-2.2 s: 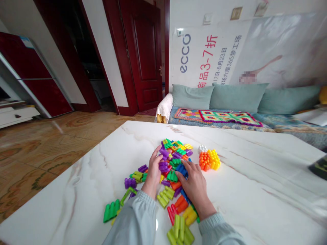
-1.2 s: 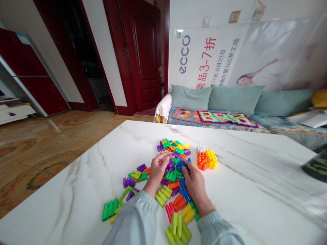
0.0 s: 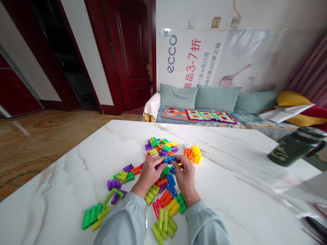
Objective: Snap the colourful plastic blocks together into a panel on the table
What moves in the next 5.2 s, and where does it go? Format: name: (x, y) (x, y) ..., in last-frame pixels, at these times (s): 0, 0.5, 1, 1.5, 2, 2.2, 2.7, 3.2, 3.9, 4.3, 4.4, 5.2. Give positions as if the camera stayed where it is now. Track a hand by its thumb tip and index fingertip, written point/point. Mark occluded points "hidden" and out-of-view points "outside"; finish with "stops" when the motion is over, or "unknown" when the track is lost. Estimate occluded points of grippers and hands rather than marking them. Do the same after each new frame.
blue four-peg block: (170, 160) (202, 163) (198, 163) stops
blue four-peg block: hidden (172, 160) (172, 160) (172, 160) (173, 161) (173, 161) (173, 163) (174, 164) (203, 166) (195, 167) stops
left hand: (166, 163)/(168, 160) (163, 161)/(165, 161) (162, 161)/(165, 161) (155, 156)/(158, 156) (155, 156)/(155, 159) (156, 157)/(158, 158) (168, 163)/(168, 156) (171, 168)/(171, 164) (173, 172)/(171, 169) (172, 170)/(171, 170) stops
right hand: (174, 161)/(173, 159) (207, 163)/(206, 161) (203, 163)/(201, 161) (199, 162)/(198, 159) (173, 160)/(172, 156) (171, 160)/(170, 158) (175, 164)/(174, 164) (175, 168)/(179, 163) (198, 166)/(203, 164) (199, 168)/(201, 166) (198, 168)/(202, 166) (201, 170)/(203, 167)

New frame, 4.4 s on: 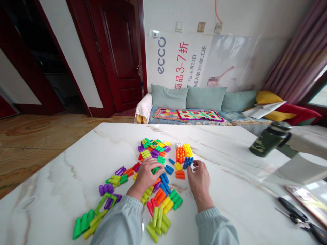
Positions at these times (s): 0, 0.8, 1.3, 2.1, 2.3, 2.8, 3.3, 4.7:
green four-peg block: (176, 199) (176, 199) (176, 199) (176, 199) (176, 199) (176, 199) (176, 199) (184, 192)
small yellow block: (167, 205) (167, 205) (167, 205) (167, 205) (167, 205) (167, 205) (167, 205) (174, 194)
left hand: (164, 169)/(164, 169) (163, 168)/(164, 169) (163, 166)/(163, 168) (153, 159)/(154, 159) (152, 159)/(154, 159) (154, 162)/(155, 159) (151, 161)/(154, 156) (151, 158)/(153, 157)
right hand: (190, 164)/(193, 163) (192, 166)/(194, 163) (188, 166)/(187, 165) (166, 168)/(164, 160) (165, 166)/(165, 156) (165, 170)/(163, 156) (165, 172)/(162, 159) (179, 196)/(178, 191)

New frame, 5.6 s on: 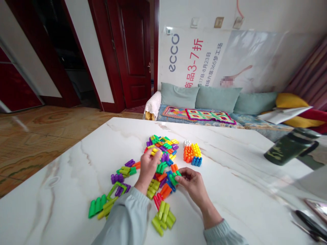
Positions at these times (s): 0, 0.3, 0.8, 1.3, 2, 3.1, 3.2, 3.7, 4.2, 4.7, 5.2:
green four-peg block: (175, 178) (185, 163) (188, 164) stops
small yellow block: (154, 152) (156, 153) (153, 151) (153, 152) (165, 158) (174, 175) (174, 175) (189, 165) (207, 160) (196, 138) (194, 142)
left hand: (162, 153)/(162, 156) (159, 150)/(159, 150) (158, 150)/(158, 150) (157, 150)/(157, 149) (164, 156)/(166, 157) (176, 174)/(172, 172) (176, 174)/(173, 172) (168, 156)/(165, 160) (164, 153)/(162, 157) stops
right hand: (176, 175)/(178, 174) (187, 164)/(188, 163) (191, 165)/(190, 163) (188, 170)/(188, 172) (183, 167)/(180, 167) (175, 176)/(175, 174) (175, 176)/(175, 175) (192, 167)/(192, 161) (209, 161)/(212, 158) (200, 138)/(197, 136) (197, 142)/(193, 141)

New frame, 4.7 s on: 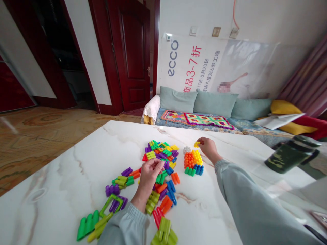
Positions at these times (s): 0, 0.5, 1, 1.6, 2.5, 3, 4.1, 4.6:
small yellow block: (197, 144) (194, 148) (194, 151) stops
green four-peg block: hidden hidden hidden (162, 179) (162, 179) hidden (172, 181) (201, 176)
purple multi-peg block: (112, 191) (112, 191) (112, 191) (112, 191) (146, 191) (166, 192) (176, 201) (176, 201)
left hand: (164, 161)/(162, 167) (164, 161)/(162, 166) (164, 161)/(162, 166) (157, 180)/(158, 177) (117, 192)/(122, 180) (159, 185)/(162, 179) (169, 181)/(173, 176) (174, 190)/(173, 180)
right hand: (201, 145)/(197, 142) (198, 149)/(194, 147) (195, 145)/(192, 144) (179, 183)/(177, 183) (177, 186)/(175, 186) (176, 186)/(173, 187) (176, 188)/(174, 183) (200, 180)/(198, 173)

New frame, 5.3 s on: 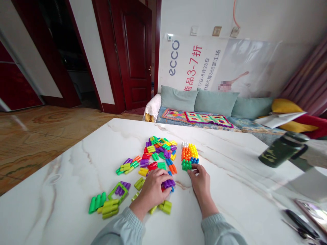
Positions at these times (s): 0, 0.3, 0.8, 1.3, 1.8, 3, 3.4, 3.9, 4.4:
green four-peg block: (162, 165) (162, 165) (162, 165) (162, 165) (164, 166) (176, 169) (188, 171) (186, 170) (186, 169)
left hand: (169, 188)/(174, 181) (169, 187)/(174, 181) (168, 188)/(173, 181) (160, 167)/(163, 163) (161, 170)/(163, 165) (171, 170)/(173, 167) (176, 199)/(174, 180) (172, 195)/(175, 185) (172, 193)/(175, 186)
right hand: (190, 170)/(191, 167) (190, 169)/(191, 166) (190, 168)/(192, 166) (172, 174)/(171, 173) (171, 177)/(169, 174) (181, 172)/(180, 169) (194, 173)/(192, 170) (188, 172)/(193, 168) (187, 171)/(191, 166)

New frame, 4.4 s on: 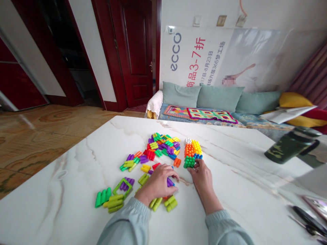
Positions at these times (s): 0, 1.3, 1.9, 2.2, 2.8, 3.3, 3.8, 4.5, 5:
lime four-peg block: (154, 146) (156, 145) (166, 163) (170, 165) (167, 165) (168, 165) (195, 153) (200, 163) (199, 162)
left hand: (176, 189)/(179, 182) (157, 148)/(159, 143) (167, 165)/(166, 162) (165, 160)/(166, 161) (162, 158)/(166, 161) stops
right hand: (190, 168)/(194, 162) (167, 165)/(166, 164) (172, 168)/(167, 161) (169, 167)/(169, 166) (168, 167)/(168, 165) (169, 166)/(170, 166) (197, 157)/(199, 154) (205, 164)/(202, 160) (206, 161)/(207, 159)

